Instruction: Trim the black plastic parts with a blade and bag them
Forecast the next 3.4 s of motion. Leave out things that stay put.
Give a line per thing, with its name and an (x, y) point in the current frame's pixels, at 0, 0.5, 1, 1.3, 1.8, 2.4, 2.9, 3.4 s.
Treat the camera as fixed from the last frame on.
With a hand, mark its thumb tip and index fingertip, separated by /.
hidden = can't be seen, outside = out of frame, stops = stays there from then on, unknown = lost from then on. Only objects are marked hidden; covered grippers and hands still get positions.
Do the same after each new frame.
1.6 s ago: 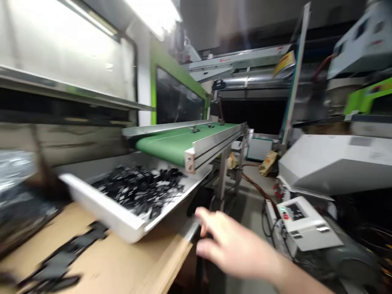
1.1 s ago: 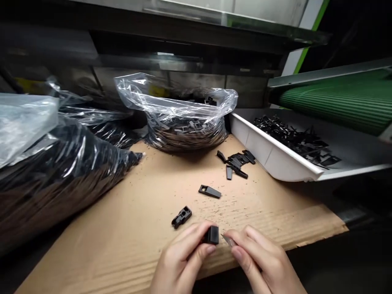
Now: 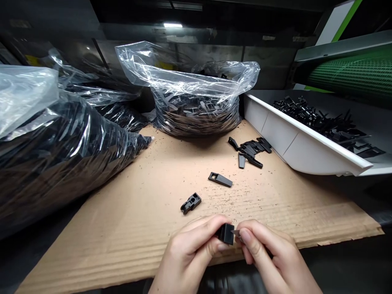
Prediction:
small metal trimming blade: (238, 233) (263, 215) (235, 227) (233, 226) (232, 247) (237, 235) (235, 242) (239, 237)
chunky black plastic clip: (225, 234) (229, 241) (219, 229) (218, 229) (220, 240) (224, 241) (225, 246) (221, 227)
left hand: (225, 239)/(238, 230) (229, 249)/(236, 229) (221, 235)/(225, 225) (223, 236)/(228, 227) (225, 243)/(234, 241) (212, 243)/(229, 236) (219, 243)/(233, 240) (225, 237)/(225, 221)
right hand: (243, 233)/(247, 261) (249, 222)/(244, 227) (245, 238)/(236, 227) (242, 240)/(232, 229) (233, 252)/(236, 280) (242, 241)/(245, 264) (233, 245)/(239, 275) (248, 252)/(236, 236)

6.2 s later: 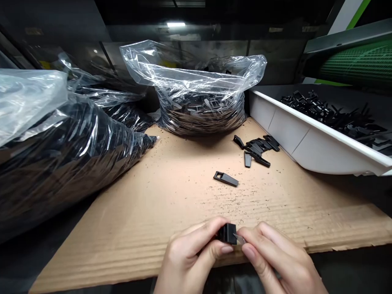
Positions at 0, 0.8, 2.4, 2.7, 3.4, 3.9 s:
small metal trimming blade: (240, 238) (240, 235) (233, 229) (232, 245) (238, 235) (237, 243)
chunky black plastic clip: (227, 234) (228, 238) (215, 232) (216, 240) (224, 243) (226, 250)
left hand: (228, 243)/(236, 237) (225, 243)/(240, 234) (222, 236)/(227, 229) (223, 240)/(232, 237) (214, 243)/(231, 239) (219, 246)/(234, 242)
right hand: (251, 247)/(238, 236) (246, 235)/(249, 260) (243, 244)/(232, 234) (235, 242)/(241, 268) (243, 242)/(244, 266) (237, 242)/(242, 269)

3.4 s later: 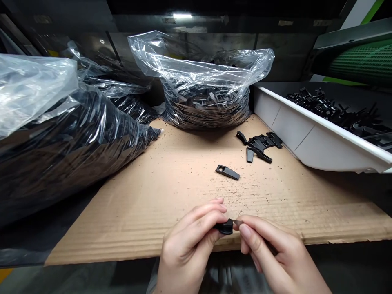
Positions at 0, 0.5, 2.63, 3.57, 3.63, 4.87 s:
flat black plastic lever with square hole: (227, 172) (227, 172) (227, 172) (220, 212) (218, 215) (222, 220)

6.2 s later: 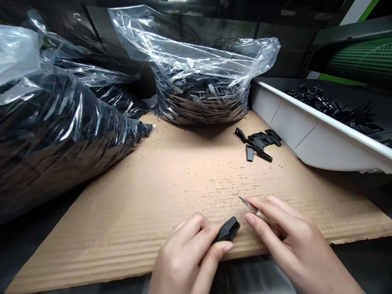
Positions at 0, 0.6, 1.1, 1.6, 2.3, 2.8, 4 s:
small metal trimming blade: (252, 208) (271, 232) (271, 233) (267, 226) (247, 224) (251, 230) (242, 246)
flat black plastic lever with square hole: (227, 230) (221, 221) (224, 222) (226, 213) (226, 215) (227, 219) (223, 230)
left hand: (220, 241)/(225, 243) (221, 236)/(224, 252) (222, 240)/(229, 251) (235, 216)/(244, 216) (227, 226)/(242, 227) (234, 230)/(242, 248) (223, 226)/(229, 256)
right hand: (253, 217)/(242, 207) (247, 232)/(239, 238) (245, 233)/(237, 231) (248, 264)/(247, 215) (254, 241)/(241, 221) (263, 246)/(251, 226) (249, 255)/(239, 250)

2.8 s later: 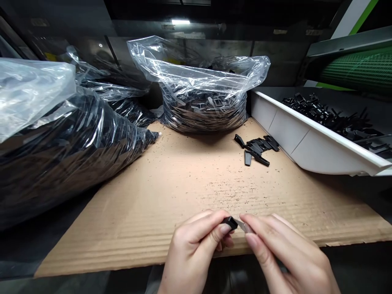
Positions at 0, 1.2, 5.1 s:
small metal trimming blade: (244, 226) (234, 239) hidden
flat black plastic lever with square hole: (229, 224) (221, 234) hidden
tapered black plastic lever: (261, 160) (261, 160) (233, 226)
left hand: (228, 226)/(235, 242) (217, 220)/(223, 248) (226, 230)/(234, 223)
right hand: (254, 241)/(242, 222) (241, 248)/(230, 241) unknown

